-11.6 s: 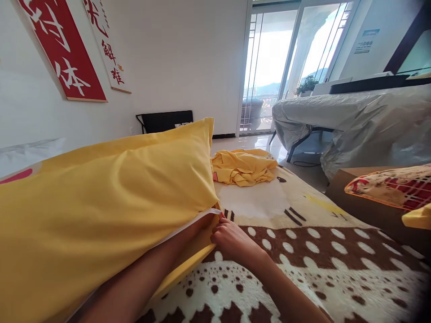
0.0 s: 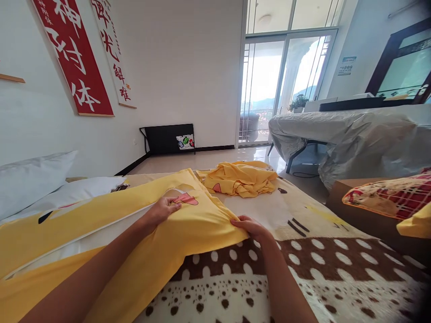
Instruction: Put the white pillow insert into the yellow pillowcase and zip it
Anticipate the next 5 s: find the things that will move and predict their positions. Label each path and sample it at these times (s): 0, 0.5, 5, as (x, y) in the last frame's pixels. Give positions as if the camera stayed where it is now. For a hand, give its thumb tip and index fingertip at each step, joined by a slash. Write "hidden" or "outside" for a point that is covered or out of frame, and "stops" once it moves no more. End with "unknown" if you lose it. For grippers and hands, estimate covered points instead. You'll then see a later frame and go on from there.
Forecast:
yellow pillowcase with rabbit print: (121, 238) (130, 237) (201, 256)
white pillow insert: (108, 235) (114, 240) (200, 207)
left hand: (188, 203)/(187, 202) (191, 216)/(195, 213) unknown
right hand: (231, 219)/(233, 224) (219, 207)/(216, 214) (337, 263)/(337, 256)

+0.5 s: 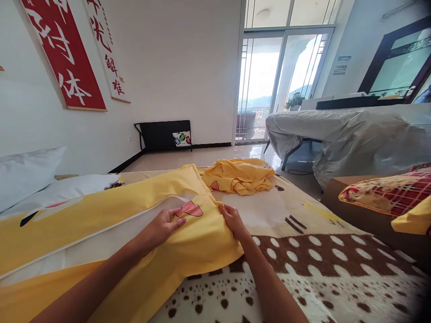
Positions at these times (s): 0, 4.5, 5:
yellow pillowcase with rabbit print: (125, 238) (200, 255) (198, 251)
white pillow insert: (108, 242) (199, 206) (187, 214)
right hand: (218, 205)/(215, 213) (338, 261)/(337, 254) (190, 212)/(192, 200)

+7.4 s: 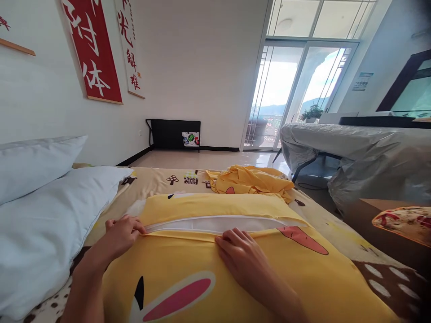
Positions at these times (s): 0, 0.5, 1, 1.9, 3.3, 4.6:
yellow pillowcase with rabbit print: (215, 260) (220, 260) (221, 258) (219, 257) (221, 252) (221, 253)
white pillow insert: (214, 224) (214, 225) (212, 225) (198, 228) (156, 255) (156, 255)
right hand: (221, 247)/(217, 249) (222, 247)/(216, 248) (226, 233)/(218, 235) (222, 232)/(213, 233) (144, 230)/(146, 232) (145, 230)/(143, 233)

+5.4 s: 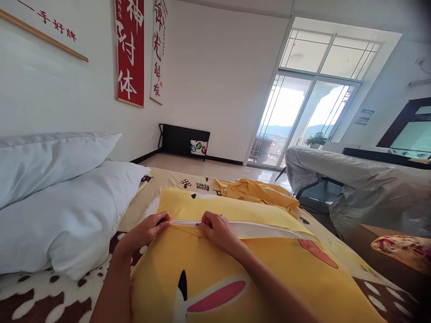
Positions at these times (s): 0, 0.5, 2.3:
yellow pillowcase with rabbit print: (236, 260) (239, 258) (253, 236)
left hand: (172, 221)/(165, 228) (195, 223)/(199, 225) (185, 236)/(184, 249)
right hand: (205, 226)/(202, 228) (202, 221)/(201, 226) (270, 251)/(270, 260)

